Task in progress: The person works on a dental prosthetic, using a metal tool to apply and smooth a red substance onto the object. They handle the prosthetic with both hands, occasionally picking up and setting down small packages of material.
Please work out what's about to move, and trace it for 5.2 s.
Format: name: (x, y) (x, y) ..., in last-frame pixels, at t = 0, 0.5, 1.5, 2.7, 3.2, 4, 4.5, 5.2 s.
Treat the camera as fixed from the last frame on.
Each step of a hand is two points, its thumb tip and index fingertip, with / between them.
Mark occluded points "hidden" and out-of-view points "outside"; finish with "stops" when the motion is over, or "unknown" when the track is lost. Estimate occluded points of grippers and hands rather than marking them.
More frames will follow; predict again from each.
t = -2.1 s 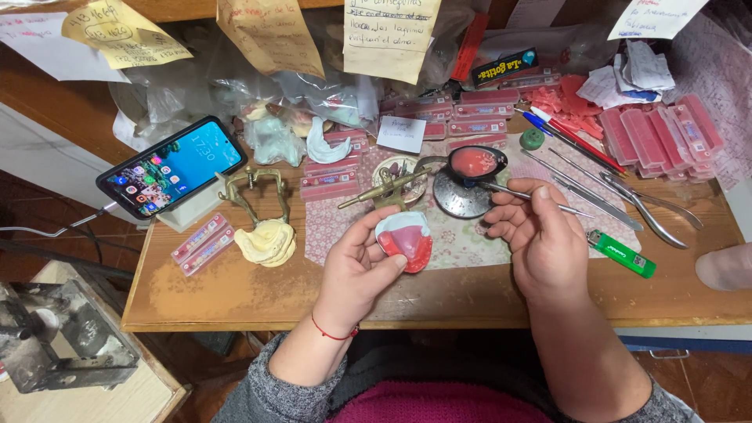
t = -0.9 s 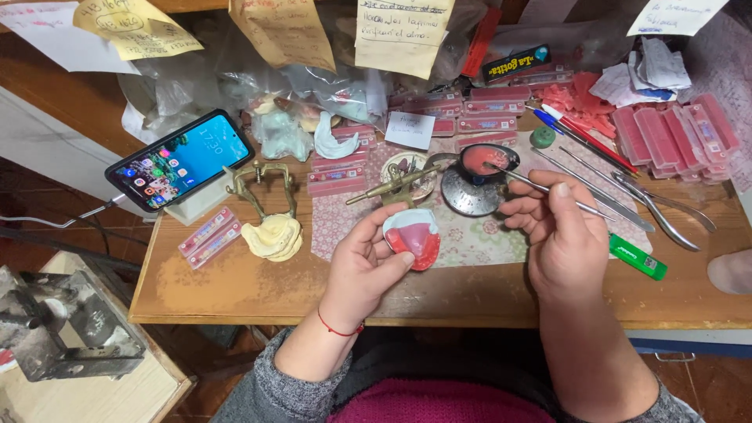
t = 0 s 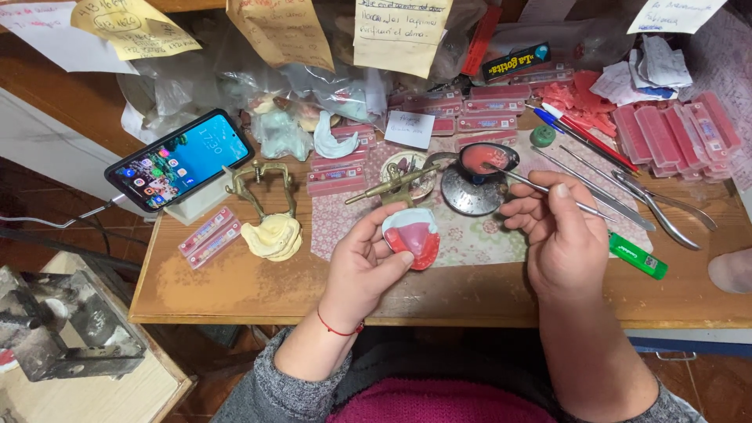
metal wax spatula: (545, 190) (543, 192) (545, 194) (481, 240) (499, 238) (552, 186) (550, 188) (503, 237)
left hand: (408, 256)/(402, 206) (408, 256)/(403, 205) (407, 258)/(402, 206) (414, 269)/(413, 215) (417, 267)/(414, 215) (415, 264)/(410, 210) stops
right hand: (564, 186)/(538, 177) (558, 187)/(536, 180) (557, 187)/(535, 180) (486, 239)/(469, 233) (499, 238)/(489, 235) (569, 176)/(545, 173) (560, 179)/(541, 176) (509, 234)/(492, 229)

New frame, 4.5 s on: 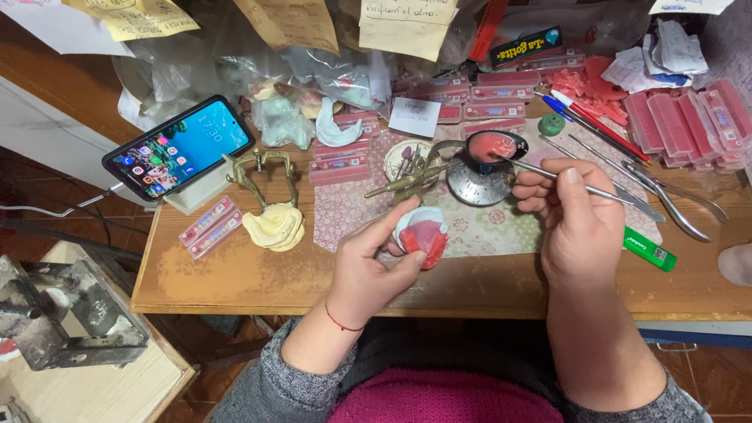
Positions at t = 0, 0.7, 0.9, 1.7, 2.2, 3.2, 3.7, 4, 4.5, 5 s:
dental cast with red wax on brass articulator arm: (421, 229) (420, 230) (419, 230) (416, 227) (414, 226) (411, 232) (410, 234) stops
metal wax spatula: (560, 179) (510, 229) (510, 233) (575, 183) (561, 179) (505, 254) (505, 253) (516, 242) (560, 175) (520, 213)
left hand: (419, 255)/(414, 200) (418, 257)/(413, 202) (418, 257)/(412, 202) (414, 252)/(408, 201) (411, 249)/(404, 199) (407, 251)/(407, 201) (405, 250)/(405, 204) (402, 252)/(406, 206) (395, 252)/(405, 206) (395, 252)/(408, 207)
right hand: (571, 169)/(551, 166) (517, 225)/(499, 220) (510, 231)/(499, 227) (582, 181)/(562, 179) (574, 169)/(554, 166) (508, 251)/(496, 247) (507, 254)/(495, 248) (519, 239)/(507, 239) (575, 166)/(557, 169) (551, 195)/(525, 207)

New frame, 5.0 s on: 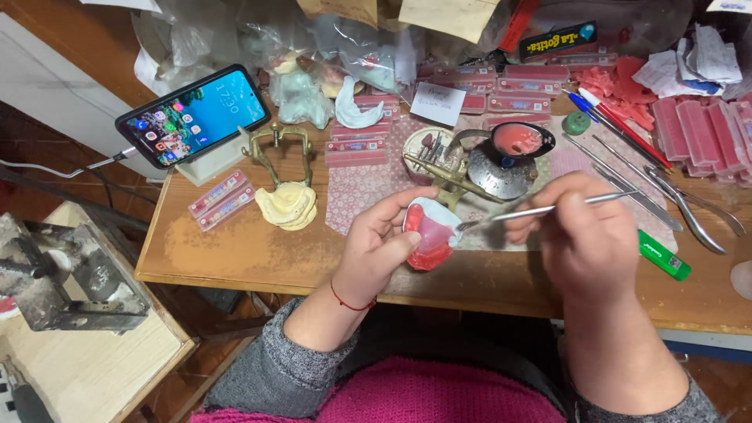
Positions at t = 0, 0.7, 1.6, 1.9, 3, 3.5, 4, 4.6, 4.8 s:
dental cast with red wax on brass articulator arm: (431, 226) (432, 228) (432, 227) (432, 227) (432, 225) (433, 224) (446, 230) stops
metal wax spatula: (550, 208) (533, 223) (539, 234) (544, 230) (528, 252) (597, 190) (597, 173) (524, 222) (516, 227)
left hand: (416, 237)/(432, 193) (420, 240)/(435, 193) (422, 240)/(434, 193) (420, 240)/(432, 193) (422, 238)/(433, 189) (421, 239)/(430, 193) (432, 249)/(437, 202) (440, 254)/(440, 203) (440, 255)/(441, 204)
right hand: (586, 192)/(556, 202) (551, 214)/(532, 218) (547, 231)/(530, 232) (558, 228)/(537, 230) (524, 247)/(510, 242) (614, 193)/(575, 192) (618, 161)/(586, 159) (554, 213)/(521, 216) (535, 221)/(506, 220)

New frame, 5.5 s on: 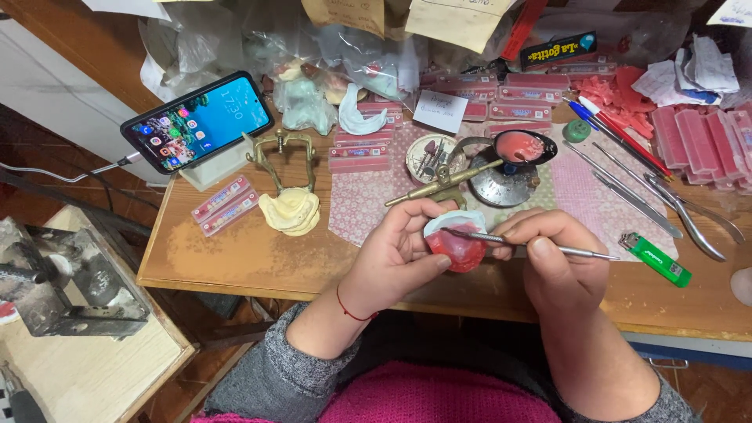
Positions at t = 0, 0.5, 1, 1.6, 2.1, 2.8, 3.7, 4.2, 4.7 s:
metal wax spatula: (529, 244) (608, 179) (602, 178) (533, 237) (528, 236) (537, 233) (542, 250) (622, 181) (607, 182)
left hand: (446, 260)/(443, 209) (449, 264)/(452, 194) (461, 265)/(462, 199) (462, 258)/(455, 194) (463, 259)/(458, 196) (460, 257)/(456, 196) (462, 260)/(453, 195) (457, 261)/(450, 201) (450, 261)/(436, 214)
right hand: (539, 242)/(516, 243) (646, 180)/(606, 182) (626, 166)/(590, 165) (555, 230)/(527, 232) (539, 231)/(515, 236) (539, 229)/(519, 233) (534, 243)/(522, 236) (654, 174)/(622, 177) (631, 174)/(605, 170)

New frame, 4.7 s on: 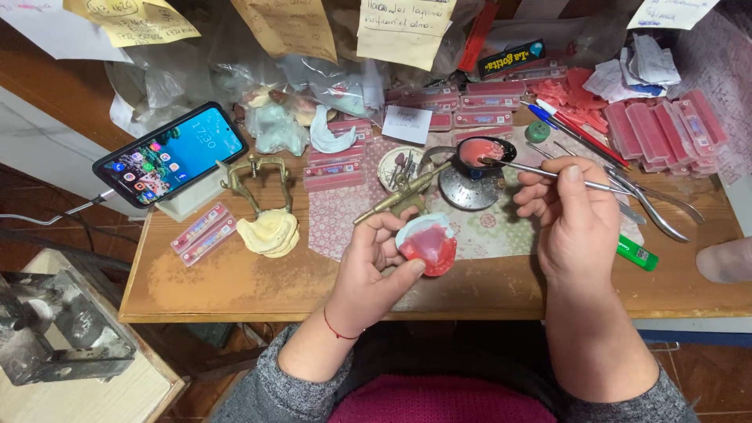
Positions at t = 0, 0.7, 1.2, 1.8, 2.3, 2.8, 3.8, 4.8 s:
dental cast with red wax on brass articulator arm: (425, 237) (407, 224) (397, 220) (399, 228) (410, 239) (420, 242) (424, 247) (433, 247)
metal wax spatula: (557, 177) (572, 175) (573, 175) (571, 178) (564, 177) (559, 177) (527, 227) (522, 235)
left hand: (419, 266)/(402, 222) (414, 276)/(388, 194) (402, 271)/(377, 191) (408, 280)/(386, 196) (420, 284)/(409, 209) (424, 282)/(427, 223) (427, 283)/(432, 225) (434, 288)/(428, 229)
right hand: (577, 168)/(554, 166) (597, 169)/(571, 172) (601, 170)/(574, 172) (591, 169)/(568, 166) (590, 170)/(563, 172) (583, 169)/(559, 166) (554, 216)/(525, 226) (546, 232)/(522, 235)

